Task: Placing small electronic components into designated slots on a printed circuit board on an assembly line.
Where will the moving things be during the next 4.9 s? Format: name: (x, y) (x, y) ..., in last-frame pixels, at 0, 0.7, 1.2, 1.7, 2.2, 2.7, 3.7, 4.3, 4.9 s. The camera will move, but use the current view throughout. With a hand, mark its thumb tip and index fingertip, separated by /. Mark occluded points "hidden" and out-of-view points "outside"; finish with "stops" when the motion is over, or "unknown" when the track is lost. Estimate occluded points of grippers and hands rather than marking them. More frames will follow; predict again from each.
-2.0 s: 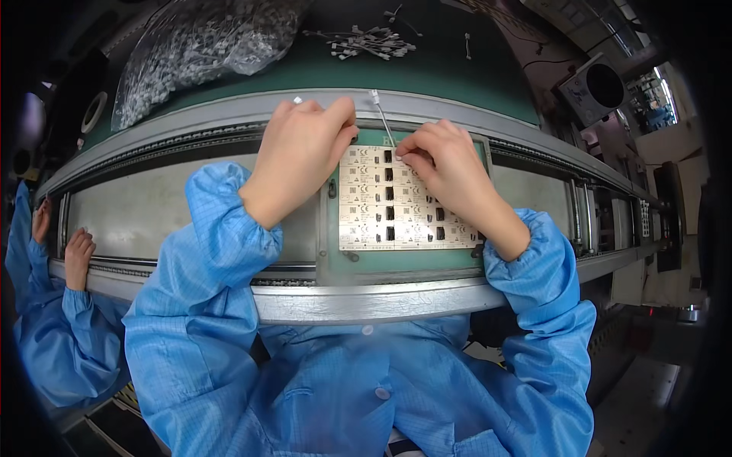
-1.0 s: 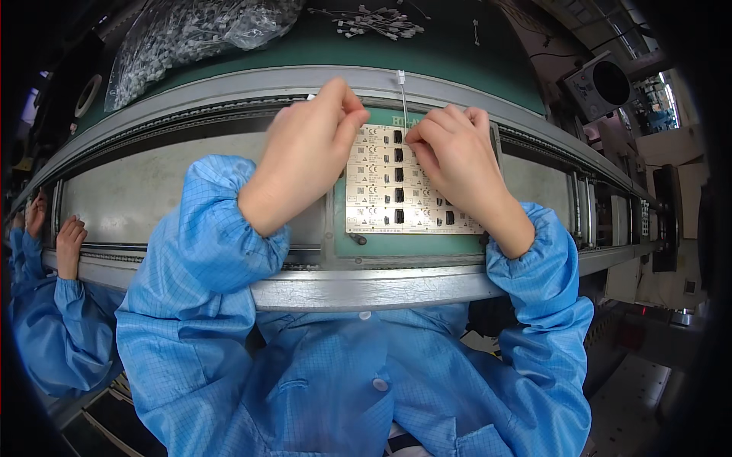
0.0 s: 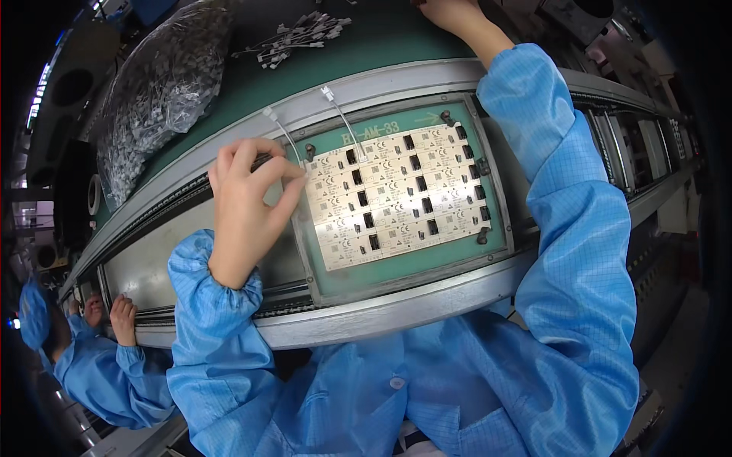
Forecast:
short wire with white connectors: outside outside (382, 42) (408, 115) (403, 107) (417, 105) (405, 111) (407, 107) (408, 103)
short wire with white connectors: hidden hidden hidden hidden (305, 41) (294, 151) (300, 144) (299, 153) (300, 158)
left hand: (294, 181)/(292, 176) (290, 187)/(298, 177) (263, 73)/(270, 59) (270, 53)/(274, 41) (273, 29)/(277, 23) (275, 183)/(283, 163) (304, 185)/(306, 177) (310, 192)/(308, 191) (307, 194)/(304, 191)
right hand: (427, 4)/(415, 5) outside (418, 29)/(401, 25) (439, 139)/(434, 132) (426, 138)/(424, 132) (435, 135)/(435, 130) (464, 144)/(437, 138) (287, 57)/(286, 46) (280, 2)/outside

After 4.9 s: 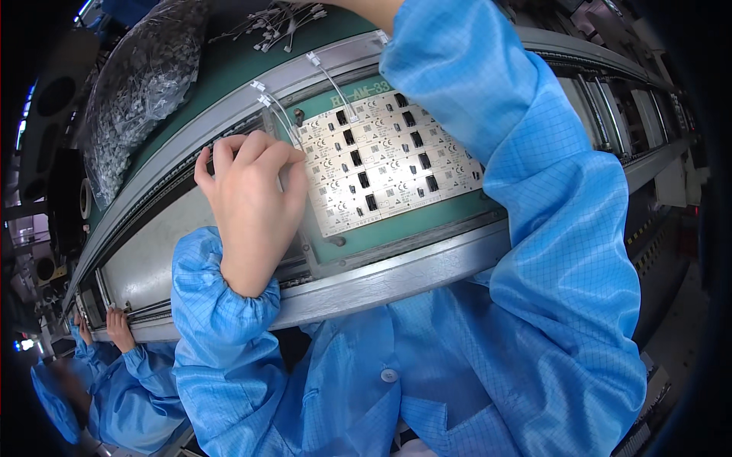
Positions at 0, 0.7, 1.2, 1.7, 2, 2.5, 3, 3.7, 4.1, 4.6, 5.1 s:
short wire with white connectors: hidden hidden (376, 26) (345, 91) (351, 95) (351, 95) (352, 95) (361, 93) stops
short wire with white connectors: hidden hidden hidden hidden hidden (303, 9) (321, 10) (297, 99) (302, 143) (271, 128) (302, 130)
left hand: (294, 163)/(291, 161) (278, 159)/(280, 152) (290, 156)/(289, 147) (259, 43)/(261, 30) (277, 42)/(274, 38) (273, 41)/(271, 36) (281, 16)/(277, 18) (273, 150)/(271, 133) (312, 182)/(311, 178) (261, 159)/(249, 149) (305, 170)/(303, 167)
right hand: outside outside (405, 22)/(387, 15) (373, 118)/(370, 109) (384, 122)/(382, 117) (386, 126)/(383, 125) (398, 137)/(383, 133) (297, 55)/(300, 52) outside outside (428, 3)/outside

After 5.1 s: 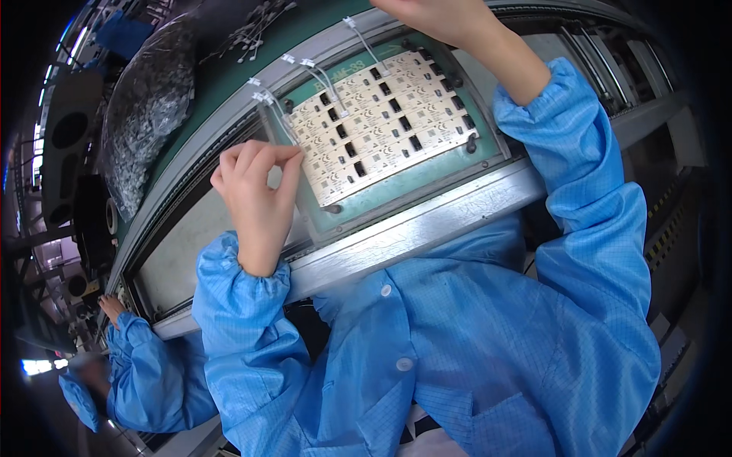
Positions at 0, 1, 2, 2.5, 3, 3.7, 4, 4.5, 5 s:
short wire with white connectors: hidden hidden (375, 54) (372, 57) (371, 58) (377, 55) (361, 38) stops
short wire with white connectors: hidden hidden hidden hidden (269, 21) (266, 24) (264, 25) (220, 54) (267, 117)
left hand: (296, 159)/(294, 156) (317, 188)/(307, 170) (262, 54)/(254, 51) (248, 46)/(245, 43) (238, 28)/(245, 22) outside outside (215, 81)/(215, 63) (273, 172)/(271, 155)
right hand: outside outside (420, 84)/(418, 78) (426, 85)/(417, 83) (442, 87)/(419, 87) (447, 73)/(408, 67) (446, 77)/(406, 70) (396, 83)/(359, 86) (405, 109)/(367, 103)

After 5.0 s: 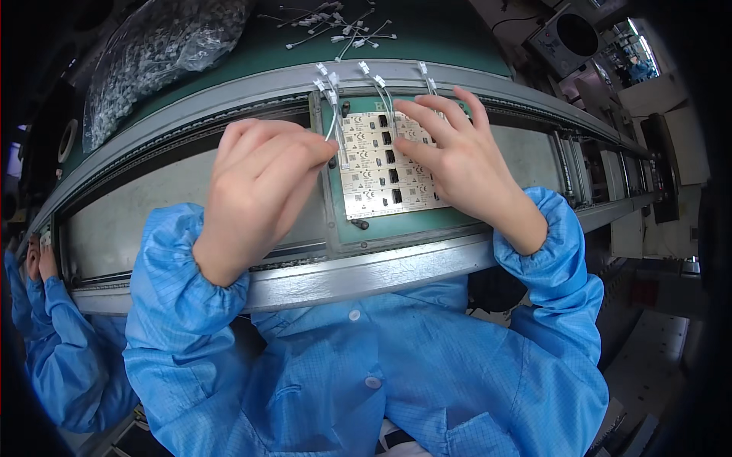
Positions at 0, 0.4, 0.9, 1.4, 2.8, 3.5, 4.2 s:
short wire with white connectors: (335, 112) (337, 121) (350, 143) (340, 146) (334, 144) (336, 146) (351, 150)
short wire with white connectors: hidden hidden hidden (335, 2) (424, 97) (431, 100) (438, 104)
left hand: (308, 168)/(325, 150) (316, 175)/(330, 158) (343, 188)/(351, 179) (331, 191)/(338, 184) (329, 182)/(331, 175) (331, 182)/(331, 174) (363, 129)/(356, 108)
right hand: (428, 159)/(400, 141) (384, 85)/(357, 71) (340, 59)/(337, 58) outside (441, 90)/(422, 83) (454, 88)/(439, 79) (439, 134)/(434, 120)

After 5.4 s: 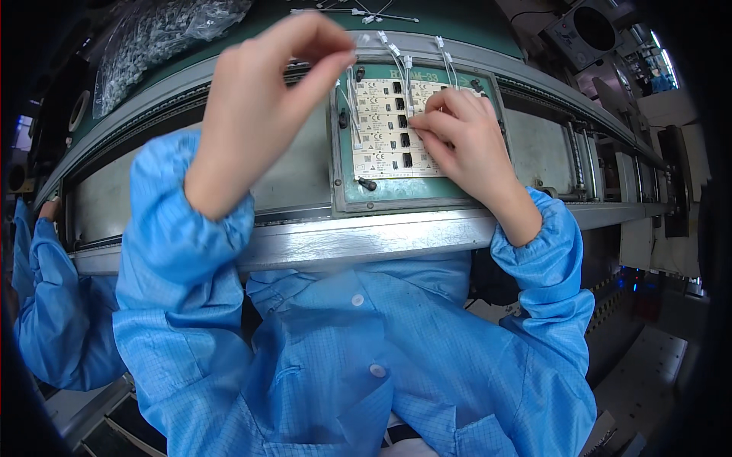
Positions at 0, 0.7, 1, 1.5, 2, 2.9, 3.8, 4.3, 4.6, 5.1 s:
short wire with white connectors: (360, 47) (355, 126) (348, 129) (348, 123) (358, 129) (368, 132) stops
short wire with white connectors: (396, 17) (389, 19) (402, 23) (433, 35) (481, 59) (537, 57) (458, 98) (468, 102) stops
short wire with white connectors: hidden hidden hidden hidden hidden hidden (426, 2) (470, 115) (410, 86) (412, 99)
short wire with white connectors: hidden hidden hidden hidden hidden hidden hidden (362, 8) (366, 8) outside
left hand: (337, 66)/(351, 50) (343, 169)/(346, 167) (340, 172)/(344, 167) (334, 174)/(346, 164) (338, 176)/(354, 162) (389, 7)/(386, 3) outside (448, 178)/(457, 171) (427, 134)/(431, 128) (418, 137)/(417, 134)
right hand: (428, 135)/(419, 125) (411, 22)/(410, 21) (424, 14)/(423, 10) (485, 16)/(484, 10) (494, 63)/(487, 54) (509, 109)/(509, 97) (474, 138)/(473, 133) (471, 79)/(462, 72) (374, 23)/(387, 20) outside

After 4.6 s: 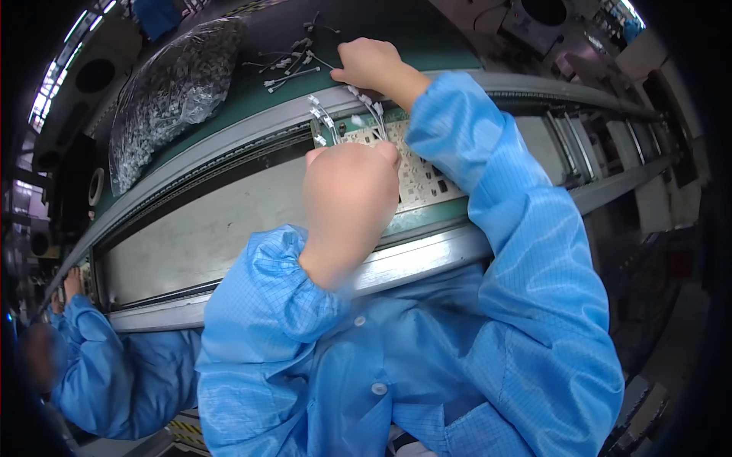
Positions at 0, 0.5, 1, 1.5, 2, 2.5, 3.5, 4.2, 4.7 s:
short wire with white connectors: (371, 130) (379, 139) (374, 149) (375, 149) (394, 151) (394, 151) (394, 151) (394, 151) hidden
short wire with white connectors: (323, 62) (330, 50) (391, 61) (390, 68) (427, 76) (470, 89) (437, 140) (435, 141) hidden
short wire with white connectors: hidden hidden hidden hidden hidden (289, 64) hidden (286, 71) (297, 127)
left hand: (393, 171)/(393, 166) (391, 174)/(389, 172) (376, 187)/(376, 181) (373, 186)/(375, 180) (355, 163)/(375, 146) (283, 71)/(288, 57) (312, 65)/(310, 65) (320, 54)/(318, 45) (320, 173)/(316, 167)
right hand: (335, 72)/(347, 65) (351, 39)/(355, 34) (408, 28)/(403, 28) (418, 32)/(409, 37) (478, 85)/(462, 74) (497, 126)/(486, 113) (460, 174)/(459, 169) (486, 163)/(460, 153) (312, 62)/(288, 58)

